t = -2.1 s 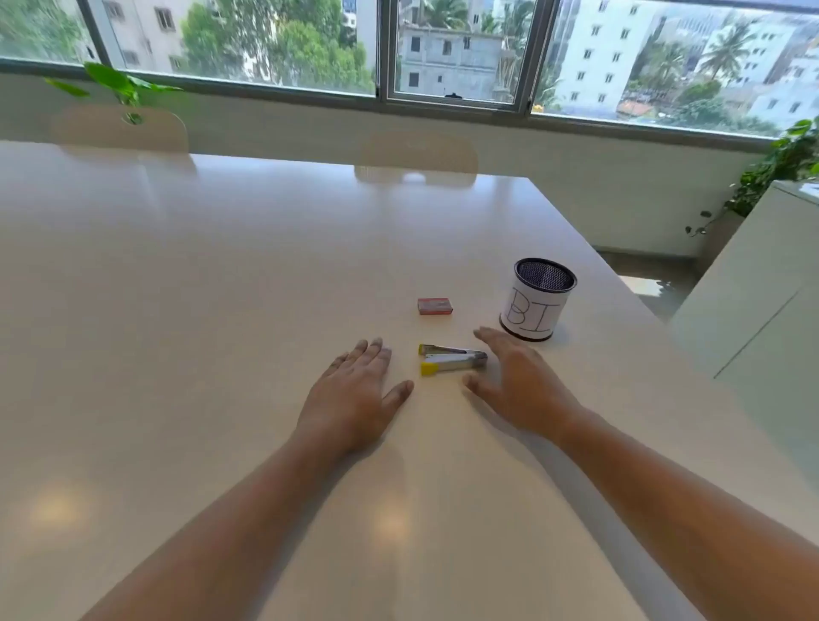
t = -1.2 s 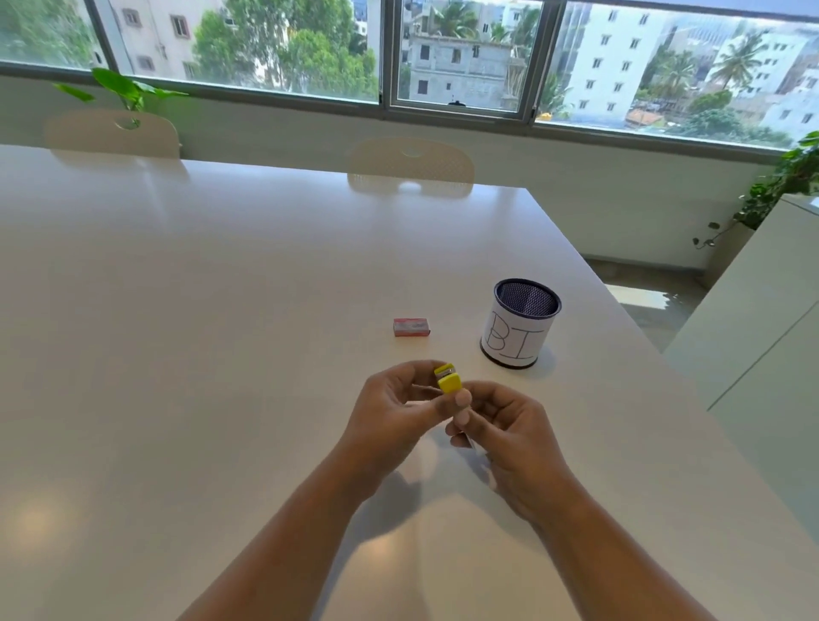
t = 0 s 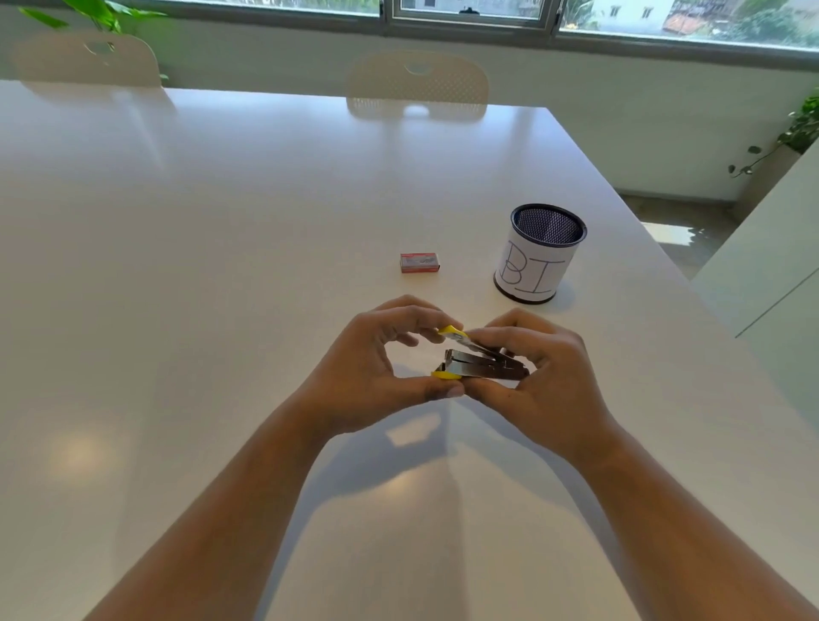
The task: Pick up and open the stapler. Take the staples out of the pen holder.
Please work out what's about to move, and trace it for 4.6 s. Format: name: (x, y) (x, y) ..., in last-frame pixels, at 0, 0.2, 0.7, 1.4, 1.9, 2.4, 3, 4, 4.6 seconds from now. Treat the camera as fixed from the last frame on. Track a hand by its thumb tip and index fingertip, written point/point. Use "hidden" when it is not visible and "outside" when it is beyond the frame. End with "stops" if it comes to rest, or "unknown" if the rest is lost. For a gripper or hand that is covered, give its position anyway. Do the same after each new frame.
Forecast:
metal stapler with yellow tips: (479, 361) (480, 363) (479, 362) (488, 340) (471, 341) (494, 315) (451, 390) (441, 386) (430, 385)
left hand: (466, 383)/(465, 329) (463, 374)/(463, 336) (466, 372)/(465, 335) (486, 346)/(487, 330) (471, 337)/(471, 316) (436, 318)/(431, 305) (466, 333)/(495, 384) (462, 323)/(465, 372) (460, 327)/(462, 365)
right hand: (452, 376)/(461, 333) (454, 372)/(457, 341) (452, 372)/(461, 346) (458, 356)/(489, 323) (476, 349)/(482, 319) (557, 309)/(569, 284) (491, 326)/(497, 301) (476, 346)/(478, 346) (499, 331)/(494, 314)

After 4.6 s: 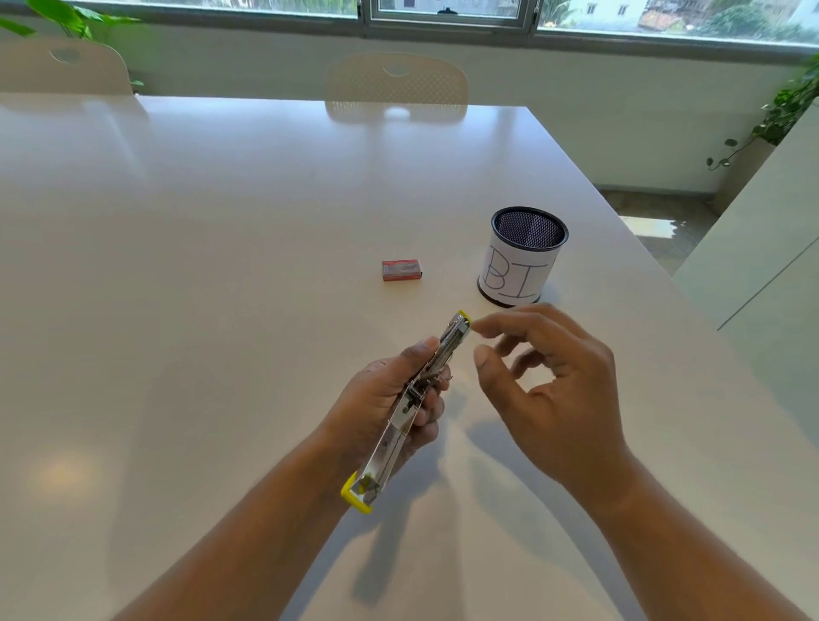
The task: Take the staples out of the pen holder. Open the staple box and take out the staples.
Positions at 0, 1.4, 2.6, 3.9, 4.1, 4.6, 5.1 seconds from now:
metal stapler with yellow tips: (412, 402) (440, 482) (417, 385) (405, 351) (408, 347) (398, 352) (398, 352)
small red staple box: (402, 270) (402, 270) (402, 270) (402, 270) (402, 270) (402, 269) (406, 248)
left hand: (440, 341)/(444, 379) (514, 401)/(456, 417) (447, 353)/(461, 399) (369, 363)/(380, 350) (374, 356)/(384, 330) (396, 255)/(371, 271) (414, 260)/(405, 242)
right hand: (480, 344)/(474, 326) (476, 389)/(475, 384) (531, 213)/(535, 205) (443, 358)/(436, 341) (446, 356)/(437, 336) (460, 340)/(465, 309) (485, 331)/(485, 308)

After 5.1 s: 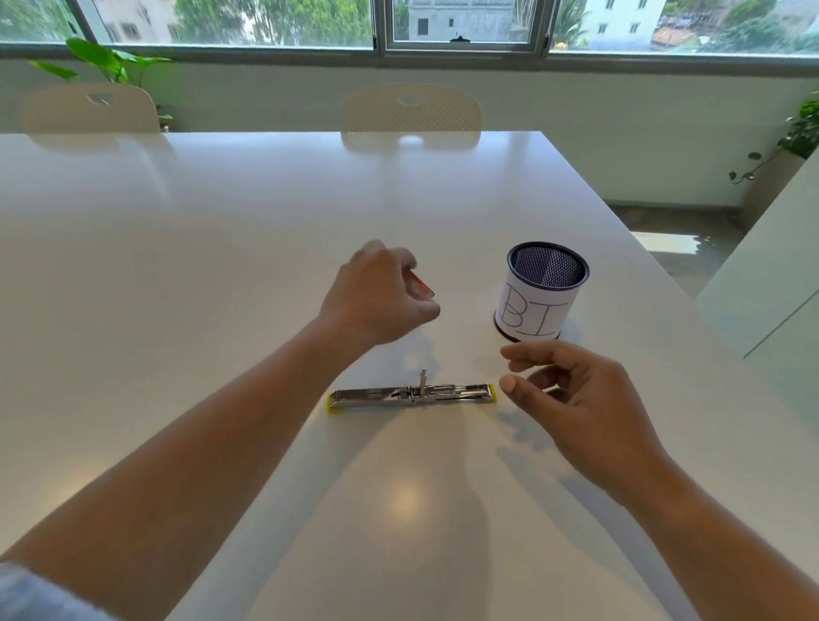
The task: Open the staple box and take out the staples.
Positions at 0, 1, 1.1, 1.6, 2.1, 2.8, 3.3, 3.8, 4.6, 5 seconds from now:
small red staple box: (420, 287) (409, 488) (411, 484) (402, 486) (399, 489) (394, 475) (397, 487) (398, 484) (417, 297) (413, 297)
short strip of staples: hidden hidden hidden (435, 479) (434, 481) (464, 452) (438, 470) (450, 463) (467, 446) (463, 444)
left hand: (427, 299)/(419, 280) (444, 528)/(437, 440) (448, 509)/(448, 455) (421, 503)/(421, 458) (421, 507)/(420, 464) (418, 501)/(408, 441) (431, 518)/(406, 452) (431, 512)/(406, 444) (423, 305)/(411, 291) (386, 306)/(401, 286)
right hand: (503, 379)/(503, 354) (459, 513)/(440, 461) (456, 512)/(440, 459) (455, 470)/(450, 446) (427, 473)/(433, 465) (459, 454)/(468, 455) (435, 480)/(445, 480) (442, 466)/(460, 475) (466, 474)/(479, 457) (471, 457)/(472, 444)

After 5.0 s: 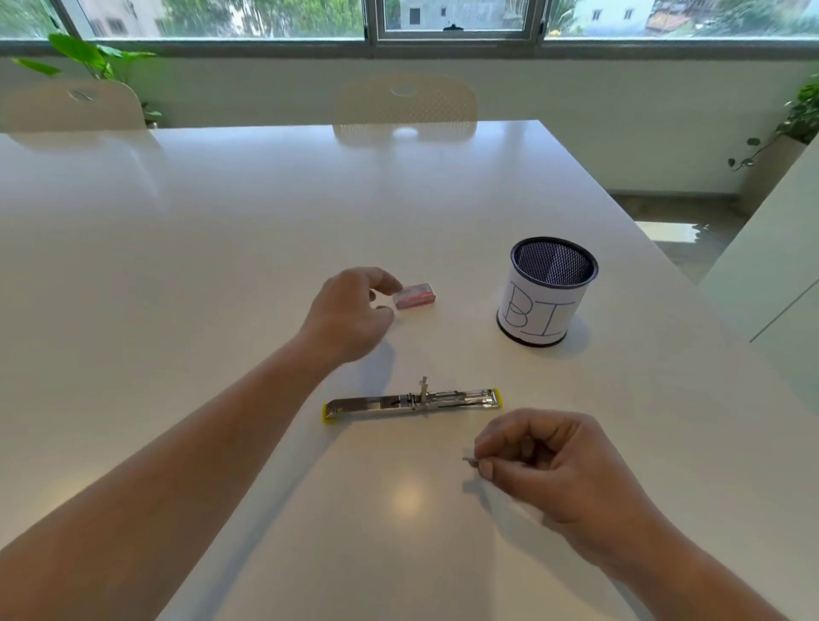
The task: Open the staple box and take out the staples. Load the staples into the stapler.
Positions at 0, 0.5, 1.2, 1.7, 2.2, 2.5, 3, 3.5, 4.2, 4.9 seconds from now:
metal stapler with yellow tips: (413, 403) (416, 426) (422, 496) stops
short strip of staples: (471, 461) (473, 416) (451, 492) (449, 493) stops
left hand: (384, 310)/(400, 287) (418, 437)/(413, 419) (420, 515)/(419, 492) stops
right hand: (479, 474)/(480, 461) (480, 422)/(484, 408) (461, 499)/(457, 475) (468, 501)/(454, 497) (461, 503)/(448, 500) (460, 503)/(447, 501) (459, 498)/(448, 496) (451, 490)/(442, 489) (458, 497)/(445, 498) (455, 498)/(445, 499)

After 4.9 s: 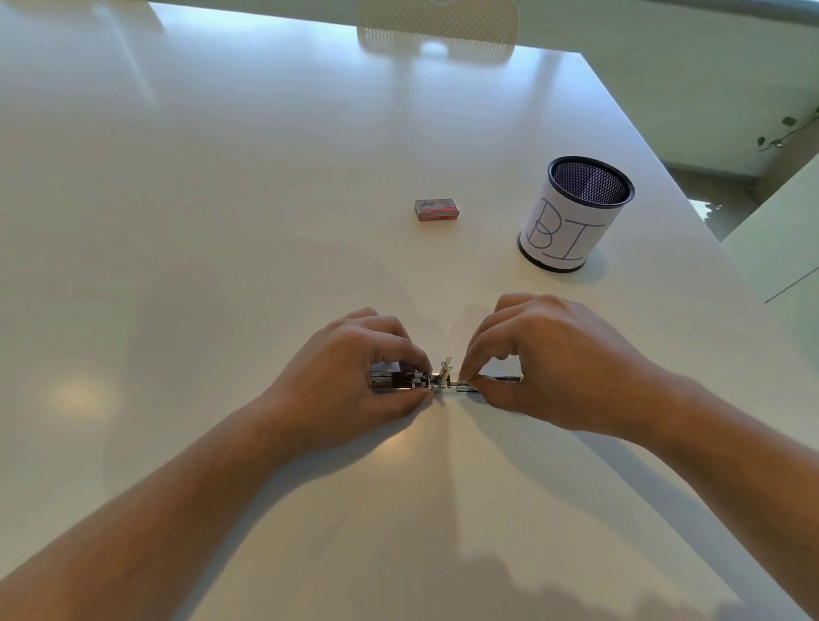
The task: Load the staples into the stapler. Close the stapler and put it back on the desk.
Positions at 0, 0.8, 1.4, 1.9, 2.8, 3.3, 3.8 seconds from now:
metal stapler with yellow tips: (434, 382) (433, 380) (434, 380) (434, 381) (470, 378) (433, 379) (458, 371)
left hand: (433, 391)/(437, 375) (432, 390)/(434, 374) (433, 390)/(435, 374) (432, 392)/(435, 376) (430, 379)/(484, 370) (353, 383)/(371, 368) (439, 392)/(429, 368)
right hand: (469, 382)/(460, 382) (460, 377)/(450, 379) (474, 389)/(462, 393) (523, 398)/(510, 383) (509, 390)/(502, 371) (514, 399)/(516, 383) (447, 399)/(461, 328)

